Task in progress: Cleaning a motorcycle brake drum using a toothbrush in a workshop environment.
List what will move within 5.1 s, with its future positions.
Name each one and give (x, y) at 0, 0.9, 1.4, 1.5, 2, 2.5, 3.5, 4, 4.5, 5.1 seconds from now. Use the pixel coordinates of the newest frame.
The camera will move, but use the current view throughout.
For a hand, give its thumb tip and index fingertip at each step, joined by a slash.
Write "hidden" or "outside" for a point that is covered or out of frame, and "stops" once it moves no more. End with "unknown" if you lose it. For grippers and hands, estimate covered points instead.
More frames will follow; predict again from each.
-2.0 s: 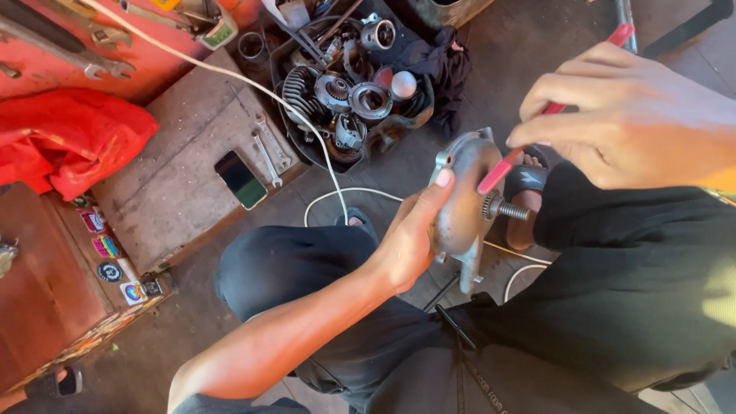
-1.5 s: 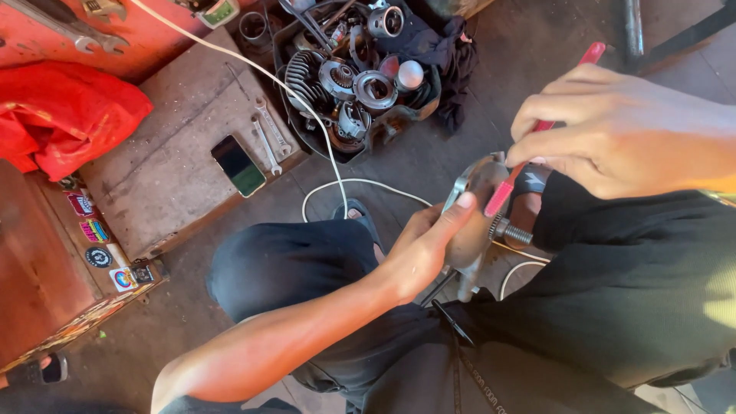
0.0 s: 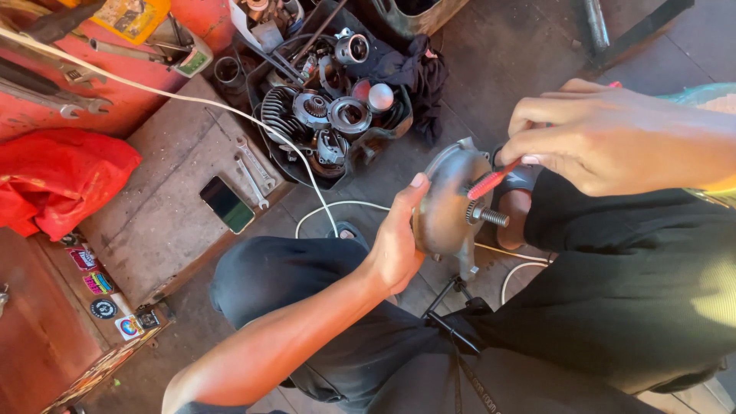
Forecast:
round silver metal brake drum housing with shaft: (455, 205) (438, 176) (435, 172) (436, 170) (431, 145) (436, 127) (441, 116) (435, 113) (441, 117) (417, 116)
red toothbrush: (517, 161) (515, 143) (514, 137) (511, 141) (516, 105) (523, 104) (536, 103) (528, 91) (522, 99) (518, 64)
left hand: (414, 180)/(457, 188) (376, 153)/(428, 143) (372, 150)/(422, 140) (370, 148)/(424, 138) (355, 126)/(416, 100) (350, 111)/(423, 88) (358, 97)/(422, 66) (345, 97)/(416, 72) (352, 102)/(431, 78) (319, 112)/(394, 78)
right hand: (546, 159)/(518, 163) (532, 145)/(513, 146) (534, 139)/(515, 135) (528, 145)/(510, 141) (534, 113)/(513, 106) (541, 111)/(523, 101) (554, 110)/(540, 100) (555, 97)/(532, 89) (543, 107)/(517, 97) (528, 73)/(509, 55)

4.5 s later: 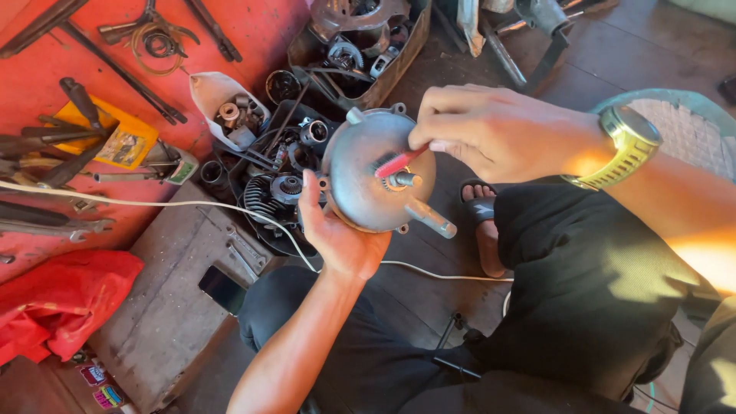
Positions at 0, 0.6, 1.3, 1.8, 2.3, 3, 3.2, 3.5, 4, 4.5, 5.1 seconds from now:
round silver metal brake drum housing with shaft: (378, 171) (359, 175) (329, 186) (335, 176) (344, 167) (351, 167) (355, 164) stops
red toothbrush: (427, 147) (410, 126) (373, 143) (378, 132) (391, 105) (395, 120) (406, 94) (413, 101) (410, 138) (409, 125) (412, 106)
left hand: (305, 176)/(364, 145) (280, 189)/(335, 151) (245, 208)/(298, 162) (253, 198)/(298, 151) (262, 191)/(301, 146) (268, 190)/(316, 144) (270, 187)/(318, 146) (274, 187)/(321, 145) (280, 188)/(333, 143) (275, 186)/(324, 140) (279, 182)/(325, 138)
right hand: (445, 149)/(422, 147) (420, 130)/(399, 122) (383, 138)/(370, 133) (394, 133)/(386, 127) (406, 106)/(396, 99) (406, 126)/(417, 125) (419, 96)/(436, 98) (426, 101)/(439, 103) (416, 139)/(424, 139) (417, 128)/(411, 126) (425, 103)/(412, 101)

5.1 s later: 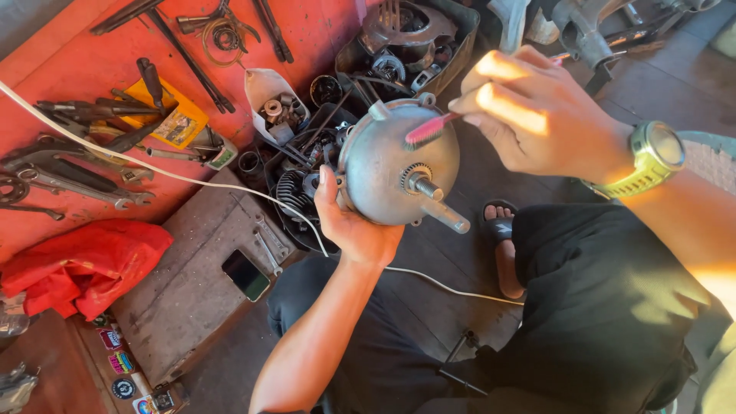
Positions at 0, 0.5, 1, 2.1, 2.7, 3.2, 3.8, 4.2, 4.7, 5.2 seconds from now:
red toothbrush: (459, 114) (452, 141) (463, 118) (457, 135) (460, 133) (458, 140) (458, 143) (466, 124) (458, 145) (468, 120)
right hand: (471, 113)/(461, 109) (455, 139)/(448, 134) (469, 117)/(461, 115) (463, 134)/(453, 130) (465, 131)/(457, 128) (466, 136)/(452, 135) (470, 137)/(452, 138) (472, 123)/(462, 121) (465, 139)/(451, 139) (477, 118)/(465, 115)

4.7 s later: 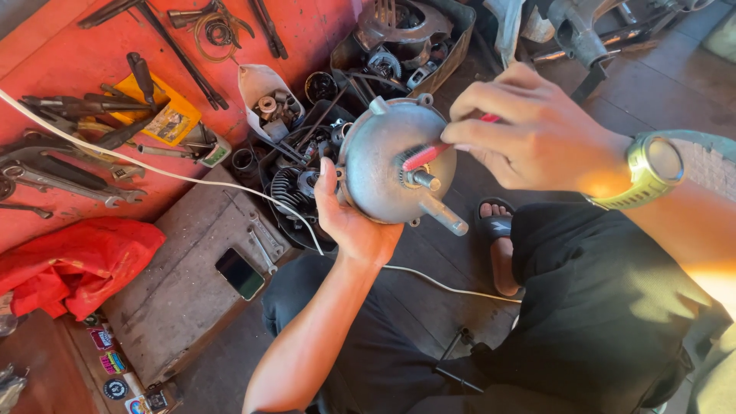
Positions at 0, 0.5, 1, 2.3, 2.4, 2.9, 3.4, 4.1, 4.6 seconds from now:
red toothbrush: (455, 140) (465, 116) (454, 139) (459, 130) (455, 139) (460, 126) (461, 120) (461, 116) (455, 138)
right hand: (462, 135)/(448, 135) (475, 113)/(462, 110) (457, 139)/(447, 135) (470, 127)/(454, 127) (465, 134)/(447, 134) (467, 125)/(454, 123) (473, 112)/(458, 116) (474, 115)/(458, 114) (464, 135)/(448, 135)

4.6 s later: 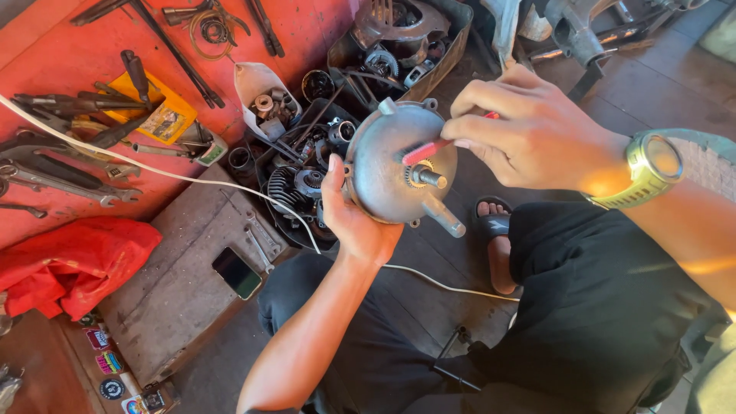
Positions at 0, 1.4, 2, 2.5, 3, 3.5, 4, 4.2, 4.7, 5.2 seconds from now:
red toothbrush: (457, 137) (459, 136) (459, 137) (467, 124) (467, 125) (458, 141) (463, 136) (471, 117) (466, 132) (462, 142)
right hand: (466, 134)/(450, 134) (466, 134)/(452, 132) (464, 136)/(454, 131) (475, 122)/(462, 120) (472, 123)/(459, 121) (467, 142)/(453, 135) (475, 137)/(456, 130) (485, 117)/(467, 115) (476, 132)/(457, 130) (475, 141)/(455, 139)

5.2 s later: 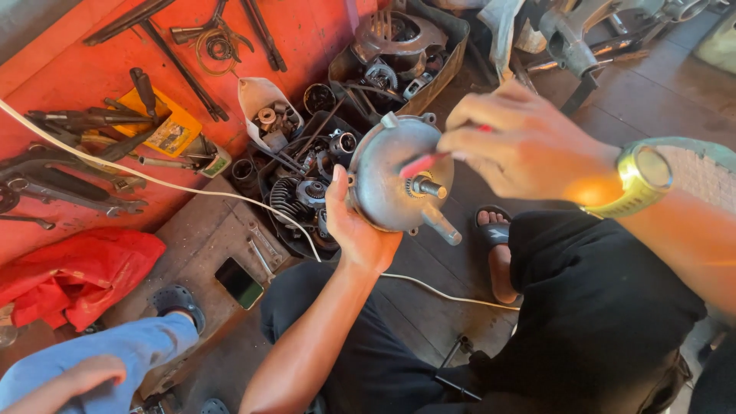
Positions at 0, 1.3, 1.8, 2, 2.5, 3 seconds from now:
red toothbrush: (453, 149) (453, 152) (460, 128) (458, 133) (451, 153) (459, 133)
right hand: (466, 149)/(446, 147) (466, 150)/(445, 146) (471, 127)/(453, 127) (467, 129)/(450, 130) (465, 150)/(441, 150) (472, 129)/(452, 131)

